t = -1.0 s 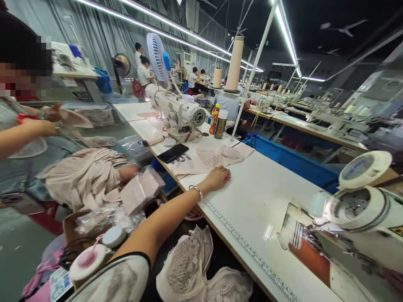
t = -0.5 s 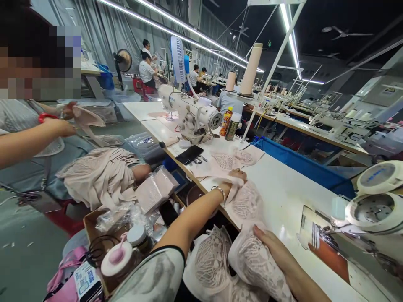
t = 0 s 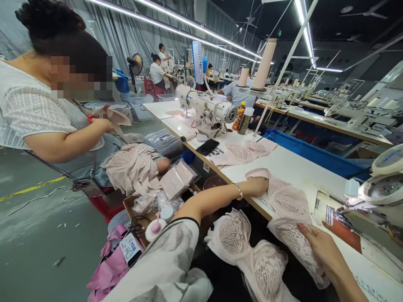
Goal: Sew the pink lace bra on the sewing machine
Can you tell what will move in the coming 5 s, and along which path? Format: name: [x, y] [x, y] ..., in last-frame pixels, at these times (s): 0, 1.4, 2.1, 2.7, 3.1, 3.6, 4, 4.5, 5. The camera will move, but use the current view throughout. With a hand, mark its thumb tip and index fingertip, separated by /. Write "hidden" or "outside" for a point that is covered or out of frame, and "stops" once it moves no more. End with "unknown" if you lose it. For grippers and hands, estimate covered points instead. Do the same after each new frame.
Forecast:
pink lace bra: [291, 220] [311, 233] [332, 248] [337, 253] [337, 254] [340, 253] [339, 255] [338, 256] [340, 252]
right hand: [294, 223]/[299, 233] [327, 246]/[335, 261] [339, 227]/[343, 233] [339, 225]/[343, 232] [344, 224]/[338, 227] [341, 224]/[336, 220] [340, 225]/[335, 219] [340, 225]/[337, 224] [342, 224]/[335, 221]

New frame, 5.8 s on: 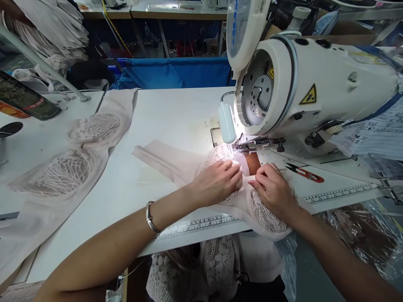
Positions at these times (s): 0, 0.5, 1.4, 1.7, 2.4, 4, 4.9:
pink lace bra: [244, 191] [244, 185] [244, 176] [245, 174] [244, 170] [237, 162] [232, 158]
left hand: [239, 183]/[238, 178] [241, 183]/[238, 178] [240, 177]/[233, 166] [240, 176]/[233, 165] [240, 176]/[234, 163] [227, 162]/[230, 163] [221, 156]/[229, 159]
right hand: [249, 181]/[258, 189] [248, 166]/[239, 156] [248, 162]/[238, 158] unknown

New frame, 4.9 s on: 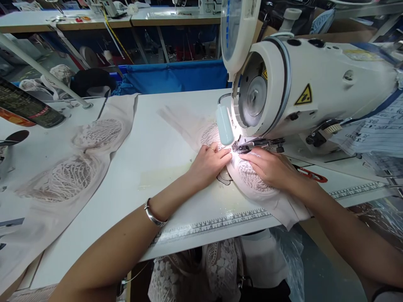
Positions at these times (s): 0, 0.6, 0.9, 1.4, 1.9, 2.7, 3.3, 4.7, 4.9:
pink lace bra: [232, 159] [238, 163] [240, 164] [239, 164] [236, 164] [230, 166] [221, 162] [212, 153] [211, 152]
left hand: [221, 158]/[229, 160] [244, 180]/[236, 163] [236, 176]/[237, 160] [232, 172]/[237, 160] [228, 169]/[236, 159] [233, 164]/[237, 161] [241, 172]/[234, 174] [234, 164]/[230, 162] [230, 161]/[230, 163]
right hand: [253, 162]/[239, 157] [245, 158]/[255, 157] [251, 154]/[253, 158] [250, 155]/[249, 155] [258, 159]/[239, 156] [248, 160]/[240, 159] [251, 161]/[242, 167] [247, 162]/[239, 165] [247, 162]/[241, 166]

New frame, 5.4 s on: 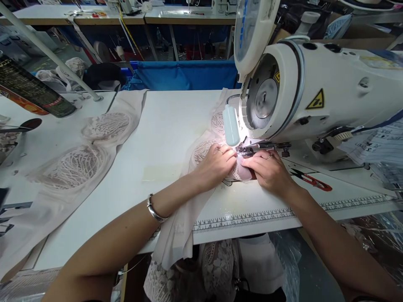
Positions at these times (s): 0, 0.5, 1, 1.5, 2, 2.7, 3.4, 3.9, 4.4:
pink lace bra: [214, 147] [215, 144] [214, 144] [211, 140] [208, 135] [205, 132] [204, 130] [207, 163] outside
orange thread snips: [313, 181] [313, 181] [313, 181] [313, 181] [313, 181] [296, 165] [268, 175] [244, 183] outside
left hand: [232, 161]/[232, 164] [229, 159]/[231, 161] [239, 173]/[241, 173] [229, 166]/[237, 166] [231, 160]/[236, 159] [229, 155]/[231, 147] [229, 156]/[231, 146] [193, 166]/[197, 168] [227, 291]/[225, 279]
right hand: [252, 162]/[243, 165] [255, 161]/[245, 166] [255, 166]/[250, 175] [255, 162]/[246, 167] [259, 163]/[250, 167] [300, 164]/[299, 167] unknown

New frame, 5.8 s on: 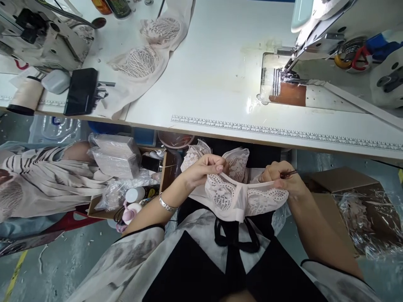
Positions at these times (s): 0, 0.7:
left hand: [225, 168]/[208, 170] [226, 159]/[213, 164]
right hand: [275, 184]/[284, 184] [286, 187]/[286, 183]

